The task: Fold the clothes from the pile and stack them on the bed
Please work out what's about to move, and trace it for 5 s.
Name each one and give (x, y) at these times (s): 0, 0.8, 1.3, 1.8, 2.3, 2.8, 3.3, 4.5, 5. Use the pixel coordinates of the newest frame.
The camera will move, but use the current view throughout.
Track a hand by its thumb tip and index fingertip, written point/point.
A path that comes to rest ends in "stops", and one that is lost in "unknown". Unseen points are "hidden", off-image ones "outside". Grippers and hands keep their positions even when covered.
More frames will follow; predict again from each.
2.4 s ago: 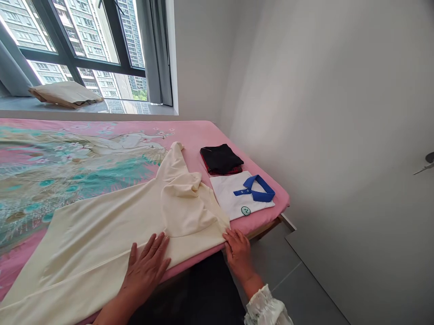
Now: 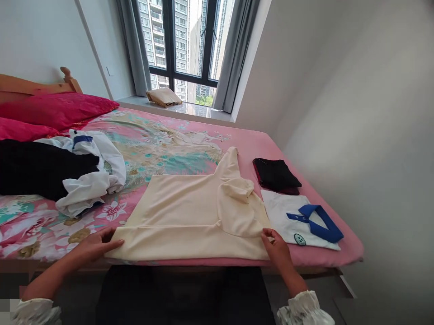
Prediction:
cream long-sleeved top: (198, 213) (198, 214) (202, 216) (204, 216) (202, 213) (201, 215) (203, 214) (211, 197) (217, 190)
right hand: (262, 234)/(261, 231) (266, 246)/(267, 253) (270, 244)/(270, 241) (212, 276)/(201, 255) (202, 238)/(195, 233) (196, 247)/(192, 235) (281, 260)/(280, 250) (234, 235)/(231, 219) (226, 228)/(223, 221)

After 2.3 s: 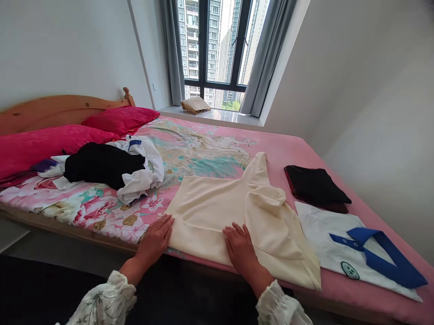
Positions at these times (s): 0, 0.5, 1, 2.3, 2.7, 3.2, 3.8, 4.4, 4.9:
cream long-sleeved top: (229, 215) (228, 217) (229, 216) (240, 200) (244, 193) (254, 200) (232, 212) (233, 215) (231, 217)
right hand: (229, 240)/(222, 233) (223, 248)/(220, 235) (322, 283)/(320, 271) (263, 243)/(259, 226) (253, 235)/(249, 226) (264, 242)/(264, 221) (255, 243)/(257, 227) (258, 251)/(258, 235) (283, 275)/(283, 262)

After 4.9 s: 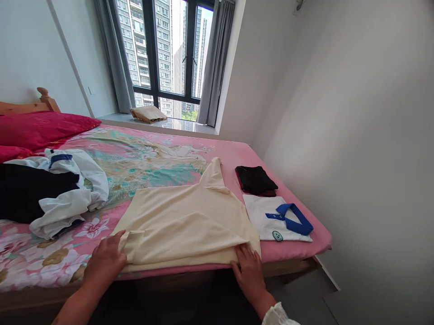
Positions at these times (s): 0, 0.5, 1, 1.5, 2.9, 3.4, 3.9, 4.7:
cream long-sleeved top: (189, 222) (185, 223) (184, 219) (183, 222) (185, 223) (186, 224) (176, 229) (187, 222)
left hand: (123, 250)/(127, 232) (135, 236)/(142, 231) (160, 248)/(165, 235) (162, 249)/(163, 234) (165, 200)/(173, 200) (128, 240)/(139, 237) (176, 184)/(186, 183) (128, 250)/(139, 248)
right hand: (234, 259)/(235, 249) (197, 246)/(197, 232) (174, 240)/(175, 227) (195, 236)/(198, 222) (168, 251)/(171, 233) (195, 249)/(188, 238) unknown

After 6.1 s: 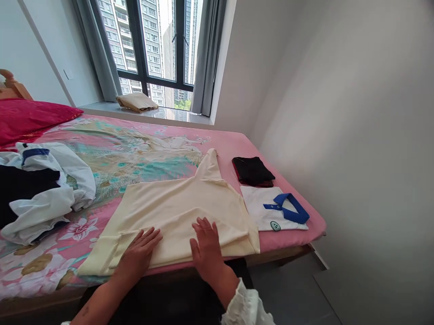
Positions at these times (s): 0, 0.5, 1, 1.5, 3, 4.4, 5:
left hand: (155, 245)/(163, 236) (165, 243)/(166, 227) (206, 222)/(208, 210) (206, 223)/(207, 210) (181, 244)/(184, 225) (162, 236)/(172, 223) (165, 244)/(170, 226)
right hand: (193, 240)/(192, 226) (226, 223)/(230, 212) (225, 241)/(236, 227) (248, 239)/(243, 227) (207, 237)/(210, 222) (186, 231)/(187, 216) (198, 231)/(201, 216)

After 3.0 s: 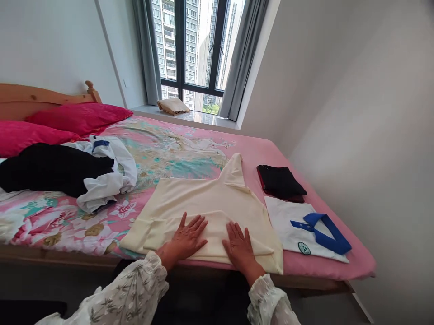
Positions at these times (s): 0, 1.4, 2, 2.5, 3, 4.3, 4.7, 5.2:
cream long-sleeved top: (205, 217) (203, 214) (203, 213) (203, 215) (199, 212) (202, 206) stops
left hand: (203, 239)/(207, 222) (187, 228)/(196, 218) (188, 235)/(193, 220) (175, 202)/(177, 196) (171, 185)/(173, 180) (184, 190)/(185, 182) (189, 208)/(193, 198) (190, 220)/(198, 207)
right hand: (227, 238)/(230, 224) (208, 227)/(210, 214) (219, 230)/(223, 216) (206, 220)/(206, 211) (206, 223)/(206, 211) (237, 195)/(239, 189) (237, 204)/(240, 196) (235, 222)/(236, 210)

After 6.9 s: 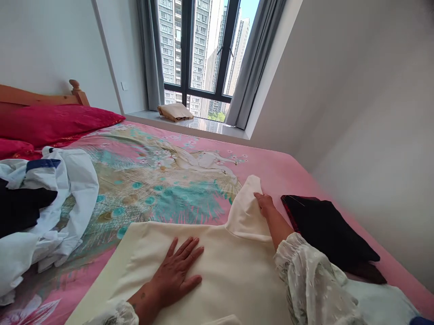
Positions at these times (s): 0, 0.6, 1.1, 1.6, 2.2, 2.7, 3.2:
cream long-sleeved top: (207, 289) outside outside outside outside outside outside
left hand: (197, 279)/(204, 249) (156, 234)/(171, 217) (114, 255)/(125, 254) (85, 324)/(107, 317) (108, 304)/(136, 283) (131, 289)/(142, 261) outside/(197, 283)
right hand: (254, 190)/(253, 191) (333, 297)/(312, 275) outside outside outside (252, 299)/(262, 275) outside

